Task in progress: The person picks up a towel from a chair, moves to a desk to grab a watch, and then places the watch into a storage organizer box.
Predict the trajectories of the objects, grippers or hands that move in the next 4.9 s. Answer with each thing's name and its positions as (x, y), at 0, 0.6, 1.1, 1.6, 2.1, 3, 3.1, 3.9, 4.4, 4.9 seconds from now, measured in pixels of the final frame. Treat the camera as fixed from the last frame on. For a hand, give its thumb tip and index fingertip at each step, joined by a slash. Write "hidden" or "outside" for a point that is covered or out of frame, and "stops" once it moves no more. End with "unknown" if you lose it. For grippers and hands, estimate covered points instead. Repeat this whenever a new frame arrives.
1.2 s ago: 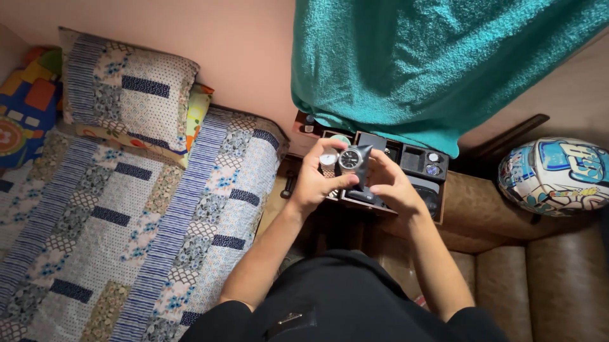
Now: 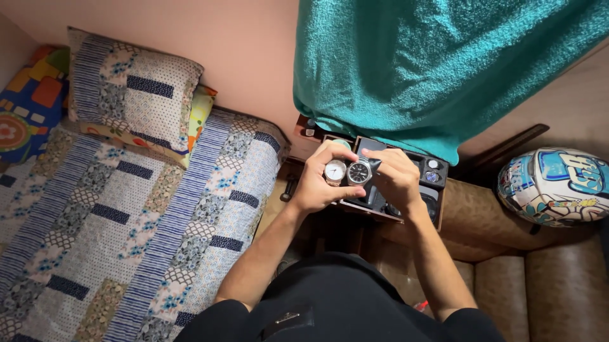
pair of metal wristwatches (white and black dials) on a black cushion: (351, 172) (350, 172) (348, 166) (349, 172) (350, 179) (350, 186) (353, 190) (414, 186) (434, 167) (429, 158)
left hand: (365, 193)/(355, 157) (365, 195)/(357, 153) (364, 190)/(352, 152) (364, 195)/(353, 161) (363, 197)/(350, 169) (347, 211)/(358, 173) (347, 213)/(360, 175) (428, 194)/(418, 179) (438, 161)/(434, 163) (419, 167)/(421, 148)
right hand: (364, 162)/(366, 168) (365, 162)/(367, 149) (354, 174)/(353, 172) (374, 166)/(362, 181) (348, 199)/(347, 191) (350, 208)/(357, 167) (353, 211)/(361, 169) (411, 204)/(424, 183) (432, 180)/(441, 162) (426, 170)/(433, 154)

